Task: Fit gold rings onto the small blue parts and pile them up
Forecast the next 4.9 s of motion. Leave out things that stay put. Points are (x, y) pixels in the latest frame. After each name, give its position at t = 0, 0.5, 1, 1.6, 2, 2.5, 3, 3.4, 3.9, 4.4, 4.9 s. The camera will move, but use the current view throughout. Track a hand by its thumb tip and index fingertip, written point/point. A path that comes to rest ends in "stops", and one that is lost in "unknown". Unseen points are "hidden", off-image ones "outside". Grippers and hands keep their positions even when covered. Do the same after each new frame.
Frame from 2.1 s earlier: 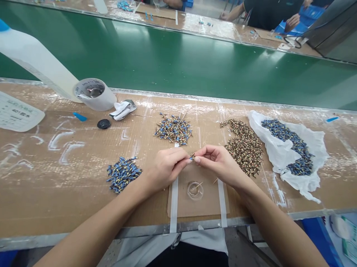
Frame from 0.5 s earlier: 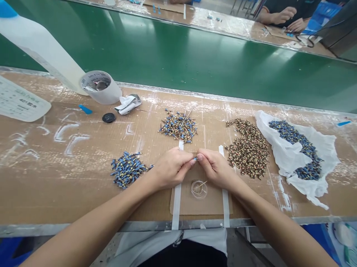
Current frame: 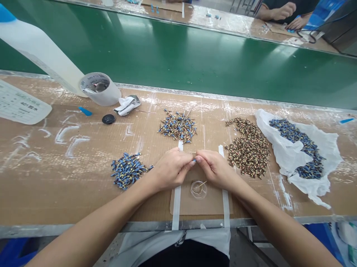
small blue part: hidden hidden hidden hidden hidden hidden hidden (182, 156) (187, 158) (191, 161) (191, 161)
left hand: (194, 163)/(187, 173) (195, 159)/(189, 172) (186, 147)/(184, 168) (180, 136)/(175, 149) (140, 148)/(136, 154) (136, 153)/(134, 156) (175, 155)/(176, 159) (182, 160)/(186, 157) (188, 160)/(194, 159) (194, 163)/(194, 163) (194, 163)/(195, 163)
right hand: (195, 158)/(203, 168) (202, 151)/(199, 166) (203, 151)/(199, 165) (200, 152)/(199, 166) (199, 153)/(200, 167) (199, 152)/(199, 165) (198, 153)/(200, 164) (198, 154)/(200, 164) (200, 158)/(203, 167) (204, 189)/(203, 186) (199, 185)/(200, 186)

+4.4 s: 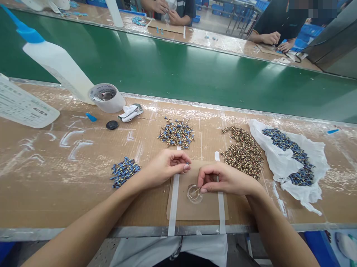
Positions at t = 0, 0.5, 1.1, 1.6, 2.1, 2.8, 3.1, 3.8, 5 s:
wooden glue toothpick: (198, 190) (194, 187) (201, 173) (199, 163) (196, 164) (196, 165) (197, 165) (196, 190) (196, 190)
right hand: (200, 193)/(200, 190) (196, 188)/(197, 189) (206, 166)/(206, 168) (205, 159)/(205, 160) (202, 163)/(204, 164) (202, 165)/(205, 166) (204, 164)/(207, 165) (215, 157)/(216, 158) (222, 138)/(217, 139)

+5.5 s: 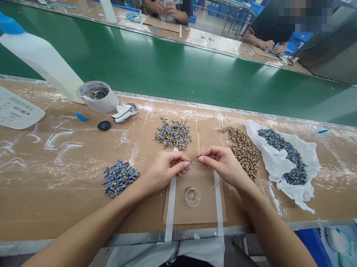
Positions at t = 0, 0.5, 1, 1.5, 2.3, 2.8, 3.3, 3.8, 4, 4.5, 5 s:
small gold ring: (197, 157) (193, 159) (192, 160) (191, 162) (193, 159) (192, 158) (192, 159) (190, 164) (190, 164) (191, 166) (191, 161)
left hand: (190, 165)/(191, 168) (188, 164)/(189, 168) (188, 166)/(189, 168) (188, 167)/(187, 172) (192, 166)/(194, 161) (188, 164)/(188, 172) (188, 166)/(184, 176) (185, 171)/(183, 176) (186, 171)/(183, 176) (186, 174)/(185, 179) (184, 169)/(181, 178)
right hand: (199, 159)/(198, 158) (195, 162)/(194, 162) (193, 165)/(194, 165) (192, 166)/(195, 167) (195, 160)/(195, 160) (196, 160)/(193, 157) (193, 163)/(195, 166) (191, 166)/(194, 172) (191, 166)/(193, 171) (191, 169)/(193, 174) (193, 162)/(192, 171)

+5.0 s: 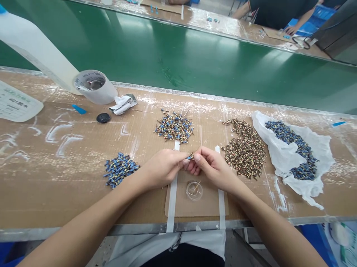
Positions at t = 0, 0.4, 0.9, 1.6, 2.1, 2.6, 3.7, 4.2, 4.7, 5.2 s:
small blue part: (189, 158) (190, 160) (191, 161) (191, 160) (186, 152) (176, 135) hidden hidden hidden hidden
small gold ring: (192, 155) (192, 157) (192, 158) (193, 157) (189, 149) hidden hidden hidden hidden hidden
left hand: (185, 163)/(182, 171) (189, 164)/(183, 172) (192, 167)/(185, 177) (193, 164)/(187, 177) (189, 154)/(177, 170) (181, 138)/(178, 150) (127, 169)/(125, 170) (132, 163)/(130, 166) (141, 172)/(138, 170) (150, 155)/(151, 158)
right hand: (194, 156)/(193, 165) (194, 156)/(197, 172) (194, 157)/(196, 173) (196, 152)/(196, 173) (197, 153)/(196, 172) (193, 155)/(194, 171) (188, 162)/(194, 174) stops

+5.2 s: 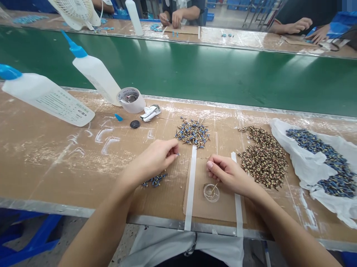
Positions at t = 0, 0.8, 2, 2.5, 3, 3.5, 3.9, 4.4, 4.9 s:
wooden glue toothpick: (214, 188) (214, 188) (211, 187) (213, 189) (219, 161) (216, 161) (215, 162) stops
left hand: (173, 155)/(174, 157) (202, 165)/(204, 167) (204, 160)/(207, 163) (205, 164)/(209, 167) (208, 168)/(212, 171) stops
right hand: (207, 164)/(211, 174) (222, 200)/(215, 185) (212, 193)/(212, 193) (215, 186)/(218, 188) (227, 156)/(229, 159) (222, 157)/(226, 161) (221, 159)/(224, 163) (219, 161)/(225, 166) (219, 162)/(225, 166)

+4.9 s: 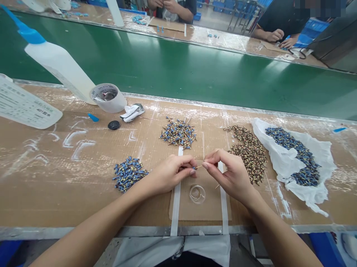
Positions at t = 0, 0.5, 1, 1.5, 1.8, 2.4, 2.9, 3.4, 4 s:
small blue part: (194, 168) (193, 167) (193, 168) (193, 167) (193, 166) (194, 163) stops
small gold ring: hidden hidden hidden hidden hidden (211, 148) (200, 157) (198, 158) (198, 160)
wooden glue toothpick: (199, 166) (202, 184) (198, 192) stops
left hand: (196, 170)/(198, 172) (194, 169)/(197, 171) (193, 169)/(195, 170) (193, 169)/(195, 170) (193, 169)/(196, 169) (193, 165)/(197, 165) (193, 164)/(193, 167) (194, 165)/(192, 168) (194, 165)/(191, 171)
right hand: (204, 165)/(210, 169) (207, 181)/(212, 183) (227, 150)/(223, 151) (224, 153)/(219, 153) (222, 152)/(216, 151) (214, 149)/(208, 148) (203, 159)/(196, 155) (197, 159)/(197, 160) (199, 161)/(200, 165)

